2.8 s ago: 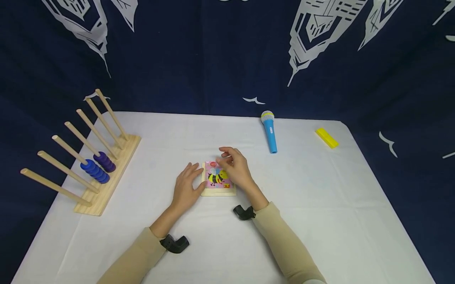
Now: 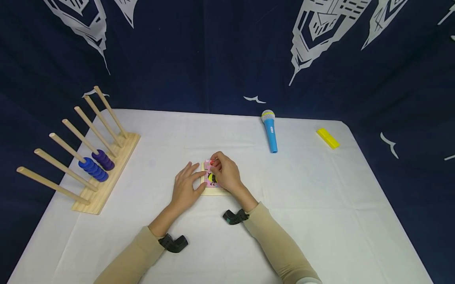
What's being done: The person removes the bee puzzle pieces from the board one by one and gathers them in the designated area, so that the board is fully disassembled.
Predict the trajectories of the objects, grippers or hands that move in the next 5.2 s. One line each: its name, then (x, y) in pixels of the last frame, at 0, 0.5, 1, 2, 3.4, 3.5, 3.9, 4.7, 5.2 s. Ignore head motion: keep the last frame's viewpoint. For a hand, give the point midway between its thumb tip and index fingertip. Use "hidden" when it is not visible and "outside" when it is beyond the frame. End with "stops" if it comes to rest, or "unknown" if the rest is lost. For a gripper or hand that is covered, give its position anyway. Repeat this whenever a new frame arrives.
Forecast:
pink jigsaw corner piece with red flower: (210, 164) (227, 156) (246, 163) (260, 165) stops
right hand: (216, 164) (235, 154) (254, 161) (269, 162) (238, 156) (235, 156) (227, 160) (224, 164) (224, 164)

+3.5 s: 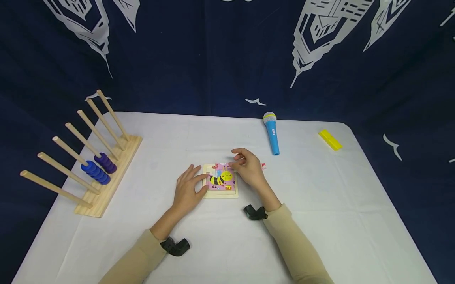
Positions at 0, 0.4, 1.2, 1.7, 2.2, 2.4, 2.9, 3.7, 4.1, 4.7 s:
pink jigsaw edge piece with wing tip: (220, 167) (220, 167) (220, 167) (220, 167) (219, 167) (220, 167) (220, 167) (250, 159) (274, 165) (274, 166)
right hand: (236, 158) (228, 162) (225, 166) (225, 167) (225, 168) (225, 168) (226, 166) (260, 156) (283, 161) (283, 164)

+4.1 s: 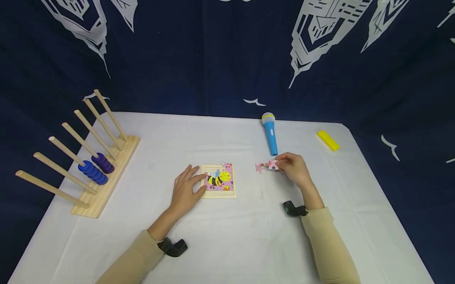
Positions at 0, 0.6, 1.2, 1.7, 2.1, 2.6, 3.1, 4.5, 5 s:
right hand: (281, 161) (282, 164) (284, 161) (254, 157) (235, 160) (233, 163) (232, 165) (233, 167) (238, 161)

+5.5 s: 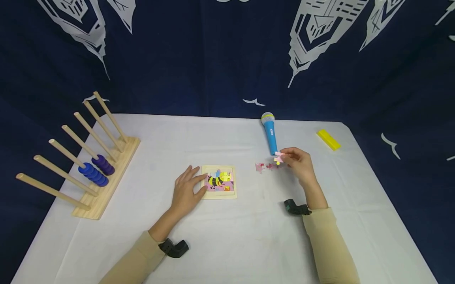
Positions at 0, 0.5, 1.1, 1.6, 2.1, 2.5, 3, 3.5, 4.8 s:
pink jigsaw corner piece with yellow tab: (279, 158) (286, 169) stops
right hand: (285, 154) (292, 165) (297, 161) (282, 159) (234, 163) (218, 169) (217, 173) (216, 175) (215, 177)

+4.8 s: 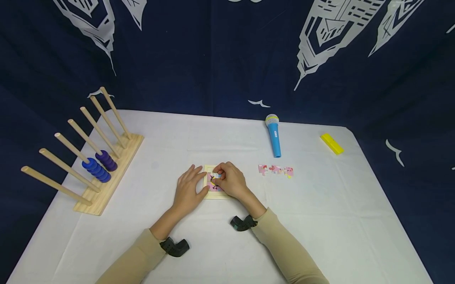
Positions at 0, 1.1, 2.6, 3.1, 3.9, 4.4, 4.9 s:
pink jigsaw edge piece with bee tail: (214, 177) (221, 173) (266, 181) stops
right hand: (218, 177) (228, 169) (274, 179) (278, 172) (243, 165) (227, 170) (225, 173)

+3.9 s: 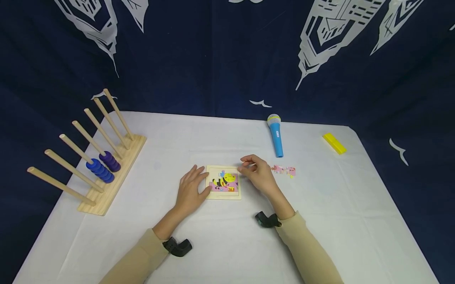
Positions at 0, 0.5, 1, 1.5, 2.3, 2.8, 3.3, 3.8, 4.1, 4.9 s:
jigsaw piece with blue wing and bee stripes: (224, 178) (224, 178) (224, 178) (224, 178) (224, 177) (225, 177) (224, 176) (226, 175) (234, 170) (284, 179)
right hand: (245, 165) (228, 170) (227, 174) (227, 175) (227, 176) (227, 176) (227, 176) (231, 170) (241, 165) (291, 175)

